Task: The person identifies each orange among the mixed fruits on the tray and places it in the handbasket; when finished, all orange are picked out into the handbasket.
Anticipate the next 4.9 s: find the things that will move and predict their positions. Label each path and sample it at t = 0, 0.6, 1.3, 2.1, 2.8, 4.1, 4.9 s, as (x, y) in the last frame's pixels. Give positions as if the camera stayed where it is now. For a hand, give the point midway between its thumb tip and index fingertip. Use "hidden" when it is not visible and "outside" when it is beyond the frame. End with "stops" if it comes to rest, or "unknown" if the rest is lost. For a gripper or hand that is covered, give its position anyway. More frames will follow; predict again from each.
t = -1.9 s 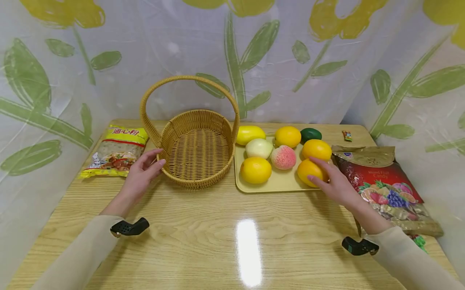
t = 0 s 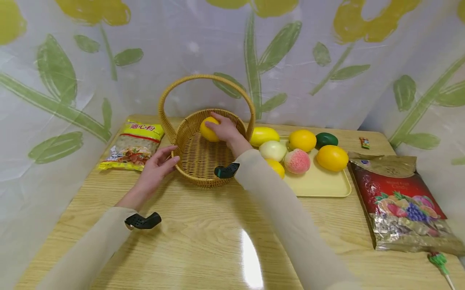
right hand: (203, 117) (198, 125) (199, 122) (225, 151) (326, 144) (323, 149) (320, 155)

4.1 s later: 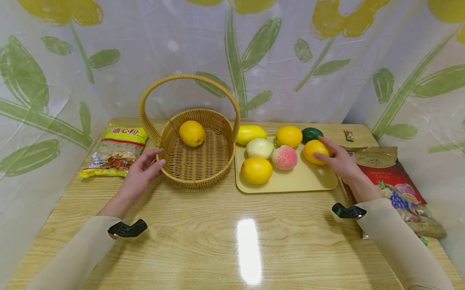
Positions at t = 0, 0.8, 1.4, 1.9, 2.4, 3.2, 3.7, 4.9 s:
orange: (317, 152) (316, 158) (315, 159) (306, 150) (287, 145) (206, 142) (186, 158) (179, 155)
right hand: (309, 145) (306, 150) (304, 151) (296, 141) (280, 136) (194, 135) (173, 150) (170, 149)

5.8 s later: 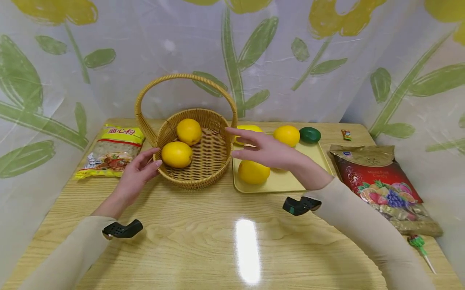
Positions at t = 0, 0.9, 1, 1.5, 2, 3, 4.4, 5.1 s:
orange: (254, 171) (254, 171) (254, 171) (255, 172) (254, 171) (255, 175) (253, 174) (253, 126)
right hand: (223, 141) (263, 163) (261, 164) (255, 166) (249, 168) (249, 170) (243, 169) (244, 121)

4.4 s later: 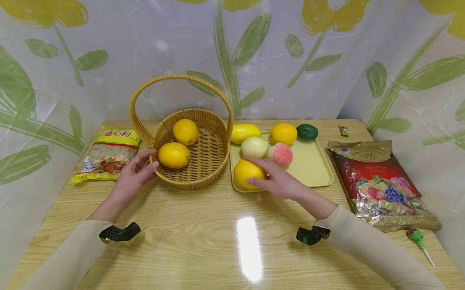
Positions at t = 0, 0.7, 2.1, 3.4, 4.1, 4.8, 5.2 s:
orange: (249, 173) (247, 125) (202, 140) (208, 144) (210, 141) stops
right hand: (240, 168) (239, 120) (190, 136) (192, 140) (228, 158) (294, 138) (295, 134)

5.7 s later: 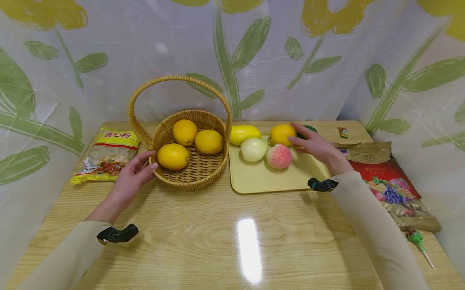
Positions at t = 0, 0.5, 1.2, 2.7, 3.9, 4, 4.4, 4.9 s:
orange: (283, 135) (282, 135) (281, 135) (283, 121) (242, 134) (233, 135) (205, 147) (201, 156)
right hand: (283, 130) (276, 130) (274, 132) (273, 117) (231, 130) (222, 130) (193, 142) (187, 153)

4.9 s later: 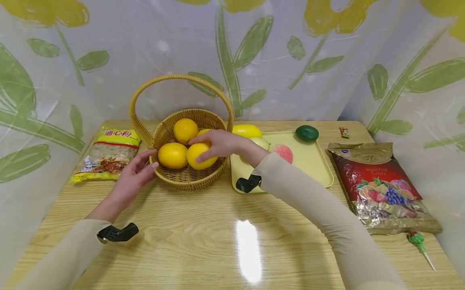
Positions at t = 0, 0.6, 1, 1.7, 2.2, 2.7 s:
orange: (202, 155) (198, 156) (198, 166) (200, 166) (203, 163) (205, 162)
right hand: (188, 152) (185, 152) (186, 163) (191, 161) (199, 157) (227, 152)

